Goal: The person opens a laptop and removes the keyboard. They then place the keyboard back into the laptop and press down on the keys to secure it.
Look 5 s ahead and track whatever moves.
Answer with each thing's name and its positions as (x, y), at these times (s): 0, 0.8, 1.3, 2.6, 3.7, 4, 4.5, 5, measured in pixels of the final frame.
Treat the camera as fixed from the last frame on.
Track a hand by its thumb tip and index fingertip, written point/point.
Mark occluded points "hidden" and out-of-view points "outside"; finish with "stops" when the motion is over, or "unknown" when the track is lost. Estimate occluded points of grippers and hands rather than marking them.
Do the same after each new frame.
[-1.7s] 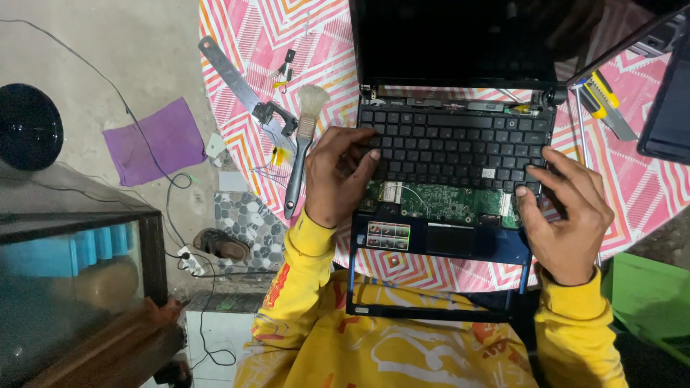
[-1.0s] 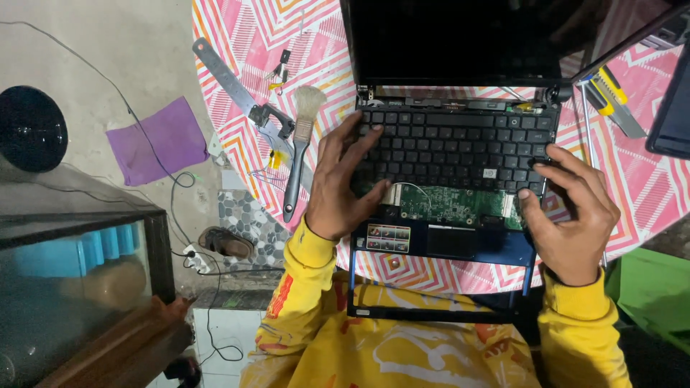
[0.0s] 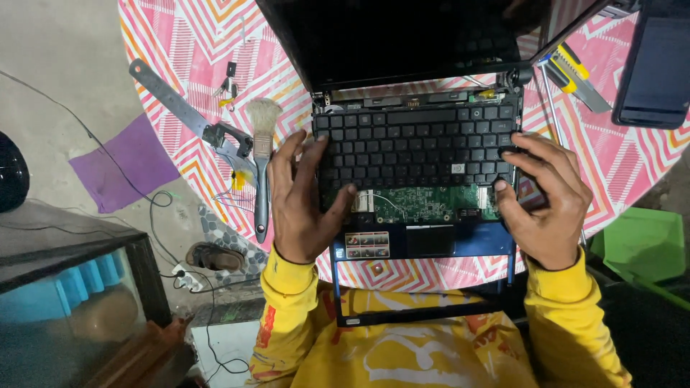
black laptop keyboard: (416, 147) (414, 145) (415, 145) (411, 148) (470, 227) (514, 173) (458, 240) (427, 201)
left hand: (349, 183)/(326, 142) (325, 167)/(298, 130) (327, 161)/(318, 138) (327, 162)/(309, 140) (467, 197)/(450, 138) (335, 215)/(329, 142) (333, 241)/(351, 223) (339, 202)/(336, 191)
right hand: (505, 178)/(507, 156) (497, 178)/(503, 156) (496, 178)/(506, 154) (490, 180)/(504, 164) (551, 187)/(571, 158) (623, 195)/(640, 155) (572, 238)/(553, 205) (522, 210)/(528, 191)

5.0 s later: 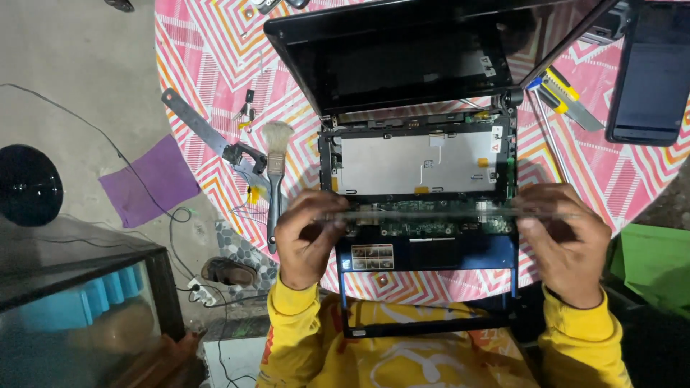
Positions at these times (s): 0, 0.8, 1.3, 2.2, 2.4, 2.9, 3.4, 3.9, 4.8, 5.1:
black laptop keyboard: (427, 216) (416, 166) (416, 164) (414, 162) (415, 164) (416, 163) (421, 164) (429, 183) (460, 206) (460, 205)
left hand: (344, 215)/(342, 205) (339, 184)/(320, 159) (334, 178)/(316, 154) (334, 180)/(319, 157) (328, 183)/(323, 170) (329, 183)/(318, 180) (331, 190)/(322, 173) (335, 196)/(325, 177) (354, 219)/(340, 200) (350, 210)/(339, 211)
right hand: (518, 225)/(525, 207) (490, 213)/(506, 157) (487, 200)/(501, 162) (491, 193)/(500, 169) (497, 194)/(500, 169) (515, 179)/(520, 158) (515, 173)/(530, 152) (530, 193)/(545, 174) (558, 203)/(583, 184) (561, 200)/(582, 183)

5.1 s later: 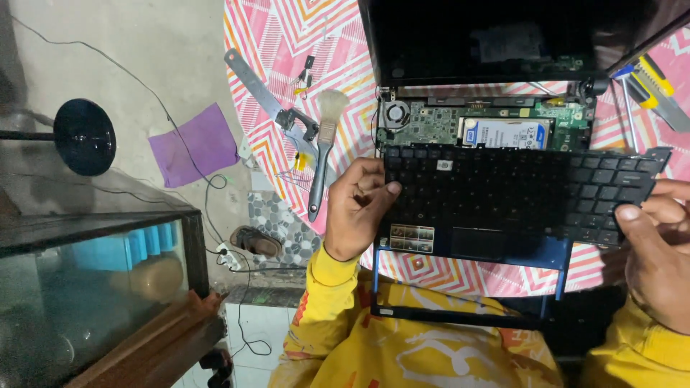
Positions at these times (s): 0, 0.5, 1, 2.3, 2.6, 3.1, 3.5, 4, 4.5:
black laptop keyboard: (513, 194) (520, 170) (522, 170) (475, 163) (476, 153) (474, 144) (474, 143) (473, 141) (477, 145)
left hand: (398, 184)/(387, 184) (405, 159)/(398, 128) (404, 163)/(397, 129) (385, 162)/(375, 127) (385, 155)/(376, 122) (385, 148)/(378, 115) (384, 146)/(378, 112) (384, 142)/(378, 106) (385, 141)/(374, 105)
right hand: (626, 204)/(655, 188) (636, 183)/(644, 172) (640, 183)/(627, 211) (569, 174)/(594, 148) (570, 163)/(593, 139) (567, 155)/(592, 130) stops

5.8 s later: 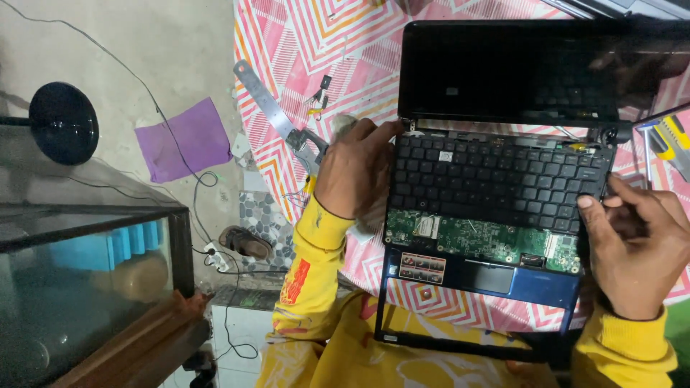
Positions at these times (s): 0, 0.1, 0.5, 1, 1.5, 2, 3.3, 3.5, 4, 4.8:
left hand: (383, 153)/(401, 130) (387, 150)/(400, 129) (385, 147)/(401, 132) (383, 151)/(392, 139) (378, 160)/(392, 144) (370, 157)/(377, 147) (376, 190)/(389, 172) (372, 204)/(393, 182) (372, 203)/(378, 175) (377, 222)/(378, 224)

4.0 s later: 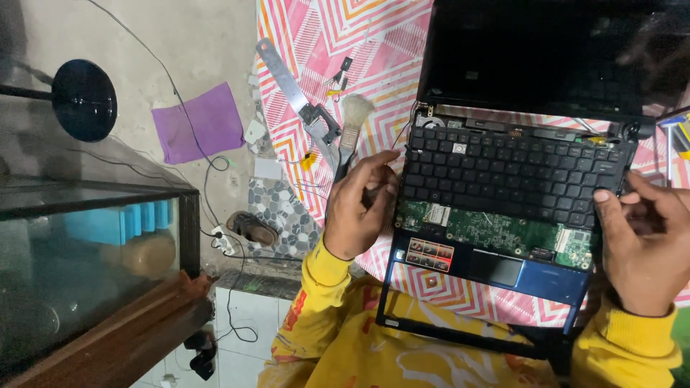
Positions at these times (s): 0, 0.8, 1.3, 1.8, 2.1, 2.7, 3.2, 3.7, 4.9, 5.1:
left hand: (385, 184)/(394, 156) (389, 204)/(390, 206) (402, 196)/(419, 188) (401, 169)/(402, 150) (407, 163)/(403, 143) (397, 176)/(414, 146) (415, 196)/(417, 164) (411, 197)/(414, 173) (413, 196)/(419, 170) (417, 197)/(422, 168)
right hand: (604, 190)/(631, 175) (606, 189)/(633, 176) (603, 188)/(632, 174) (602, 191)/(629, 175) (601, 192)/(631, 172) (603, 205)/(633, 178) (581, 230)/(623, 190) (579, 238)/(618, 195) (599, 228)/(622, 201) (599, 231)/(619, 203)

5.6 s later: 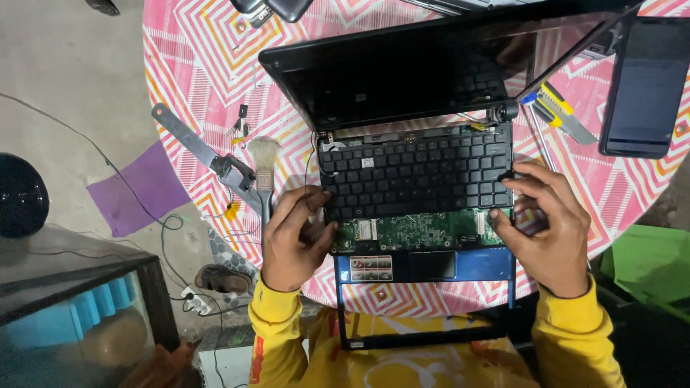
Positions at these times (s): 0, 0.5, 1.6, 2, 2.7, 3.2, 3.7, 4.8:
left hand: (332, 220)/(327, 195) (331, 218)/(329, 199) (331, 217)/(325, 190) (334, 219)/(326, 190) (330, 222)/(300, 185) (403, 221)/(391, 166) (398, 216)/(389, 159) (391, 220)/(388, 168)
right hand: (497, 209)/(507, 183) (495, 207)/(508, 177) (493, 206)/(509, 174) (494, 209)/(511, 174) (500, 195)/(517, 162) (438, 212)/(450, 153) (436, 212)/(446, 157) (454, 220)/(460, 168)

